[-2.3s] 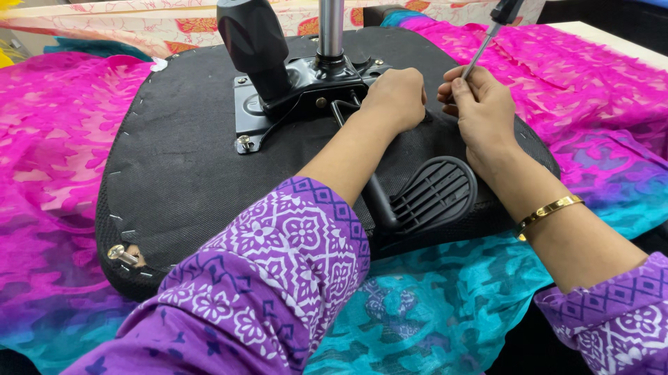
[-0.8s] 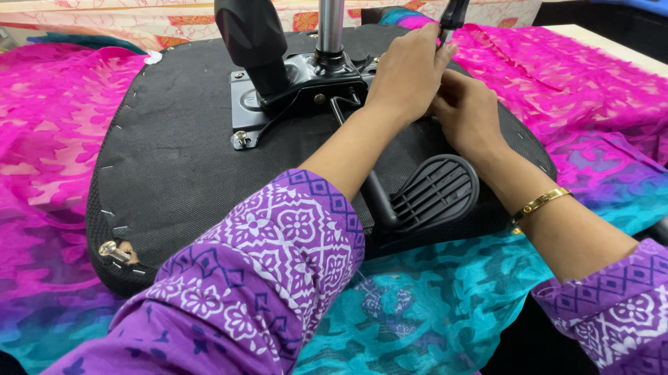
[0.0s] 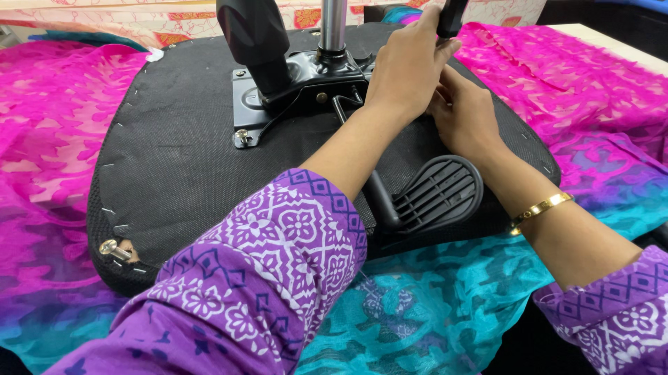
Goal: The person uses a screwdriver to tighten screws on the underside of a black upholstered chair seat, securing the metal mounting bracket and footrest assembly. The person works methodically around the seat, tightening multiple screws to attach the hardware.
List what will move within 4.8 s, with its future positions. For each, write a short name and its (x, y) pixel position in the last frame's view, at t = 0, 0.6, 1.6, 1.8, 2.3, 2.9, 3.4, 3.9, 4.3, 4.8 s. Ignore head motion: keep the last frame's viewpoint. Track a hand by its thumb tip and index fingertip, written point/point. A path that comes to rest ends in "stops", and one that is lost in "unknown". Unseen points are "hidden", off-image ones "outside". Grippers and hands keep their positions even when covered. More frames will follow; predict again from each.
black-handled screwdriver: (446, 35) (447, 33) (449, 31) (442, 34) (445, 32) (458, 34) (436, 39) (449, 36) (432, 40) (432, 31)
left hand: (453, 42)/(440, 9) (455, 35)/outside (472, 35)/(443, 16) (459, 37)/(436, 20) (454, 20)/outside (460, 21)/outside (470, 33)/(432, 15) (461, 31)/outside (455, 36)/(433, 8) (453, 15)/outside
right hand: (430, 95)/(427, 63) (432, 96)/(431, 78) (430, 90)/(421, 90) (429, 93)/(421, 93) (428, 96)/(418, 91) (430, 96)/(423, 92) (425, 95)/(417, 94) (429, 98)/(423, 88) (425, 97)/(417, 94) (426, 98)/(418, 93)

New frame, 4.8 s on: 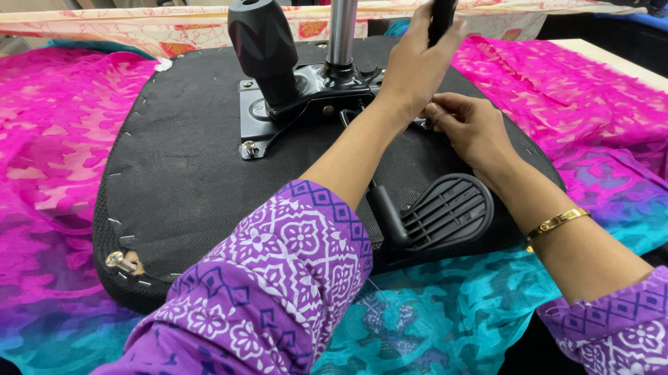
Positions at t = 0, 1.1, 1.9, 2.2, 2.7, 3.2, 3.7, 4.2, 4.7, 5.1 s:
black-handled screwdriver: (437, 43) (471, 48) (457, 46) (448, 45) (452, 42) (446, 44) (465, 36) (462, 47) stops
left hand: (458, 28)/(444, 4) (494, 50)/(483, 15) (474, 33)/(452, 9) (470, 39)/(438, 16) (466, 25)/(449, 13) (475, 23)/(440, 15) (473, 33)/(474, 16) (487, 55)/(454, 47) (484, 50)/(472, 14) (475, 42)/(459, 32)
right hand: (430, 108)/(422, 103) (448, 56)/(477, 37) (435, 58)/(458, 10) (443, 52)/(456, 22) (461, 44)/(452, 28) (439, 53)/(451, 31) (469, 50)/(454, 31) (456, 72)/(480, 34) (449, 68)/(486, 5) (460, 63)/(493, 6)

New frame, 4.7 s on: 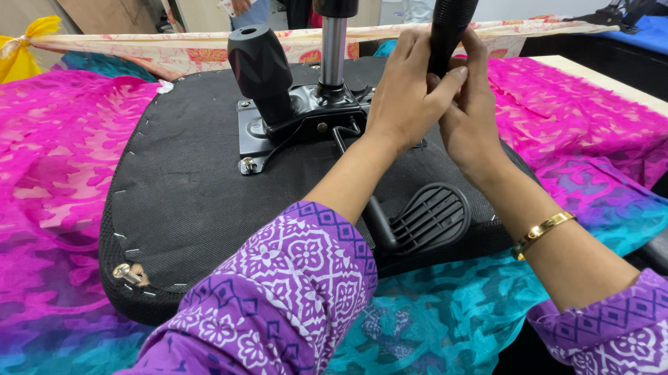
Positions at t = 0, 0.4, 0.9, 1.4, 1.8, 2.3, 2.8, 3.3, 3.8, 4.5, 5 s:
black-handled screwdriver: (438, 67) (440, 62) (445, 66) (439, 67) (435, 67) (442, 62) (449, 65) (439, 65) (451, 76) (443, 74) (442, 74)
left hand: (462, 68)/(449, 36) (454, 61)/(439, 52) (470, 71)/(430, 63) (462, 67)/(429, 59) (463, 63)/(419, 56) (448, 59)/(433, 49) (446, 60)/(445, 48) (453, 64)/(440, 48) (462, 84)/(456, 42) (471, 77)/(446, 29) (451, 73)/(443, 21)
right hand: (431, 85)/(462, 28) (441, 80)/(469, 28) (435, 88)/(455, 29) (437, 91)/(461, 21) (432, 86)/(446, 40) (432, 84)/(447, 53) (442, 77)/(450, 56) (446, 77)/(454, 47) (441, 88)/(445, 69) (434, 99)/(438, 86) (432, 101)/(432, 90)

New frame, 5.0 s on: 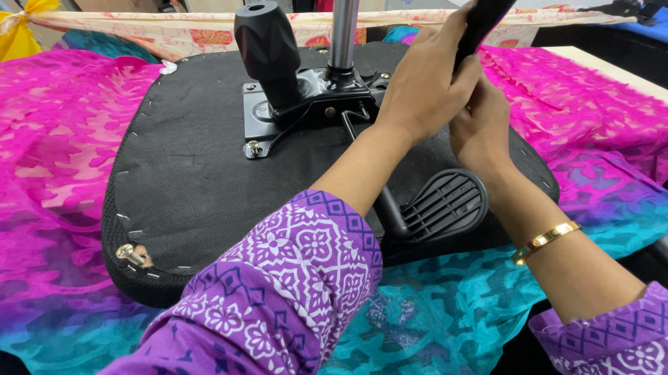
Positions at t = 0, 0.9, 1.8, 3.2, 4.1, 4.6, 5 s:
black-handled screwdriver: (462, 59) (458, 66) (456, 61) (459, 53) (509, 42) (431, 64) (449, 61)
left hand: (473, 58)/(468, 1) (471, 82)/(459, 45) (466, 82)/(449, 49) (455, 75)/(444, 67) (431, 123)/(436, 121) (444, 118)/(443, 114) (437, 127)/(444, 106)
right hand: (450, 88)/(450, 77) (445, 101)/(447, 84) (439, 116)/(433, 100) (428, 110)/(427, 95) (471, 97)/(461, 99) (464, 101)/(454, 112) (475, 96)/(460, 107)

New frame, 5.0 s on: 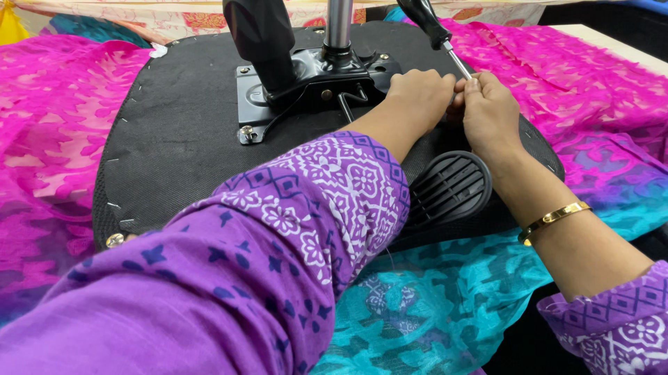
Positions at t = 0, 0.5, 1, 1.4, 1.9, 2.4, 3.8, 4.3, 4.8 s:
black-handled screwdriver: (445, 42) (449, 43) (446, 57) (444, 58) (443, 60) (449, 69) hidden (437, 84) (430, 85)
left hand: (434, 111)/(440, 90) (426, 106)/(430, 96) (430, 106)/(424, 100) (428, 107)/(432, 95) (424, 102)/(427, 93) (434, 113)/(431, 96) (437, 97)/(425, 90) (258, 146)/(236, 126) (239, 182)/(216, 153)
right hand: (471, 78)/(456, 89) (475, 78)/(458, 89) (473, 82)/(458, 97) (472, 81)/(456, 98) (473, 81)/(456, 97) (478, 91)/(460, 103) (439, 107)/(446, 87) (446, 102)/(451, 96) (444, 104)/(431, 114)

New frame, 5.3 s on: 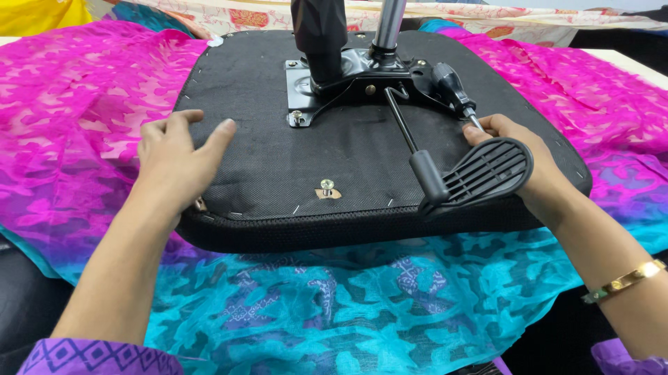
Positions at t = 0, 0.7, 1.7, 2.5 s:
black-handled screwdriver: (467, 109) (466, 113) (386, 131) (392, 132)
left hand: (233, 127)/(191, 109) (194, 141)/(161, 150) (199, 141)/(167, 152) (203, 136)/(219, 144)
right hand: (468, 127)/(469, 135) (475, 136)/(468, 136) (425, 133)/(419, 124) (534, 172)/(592, 189)

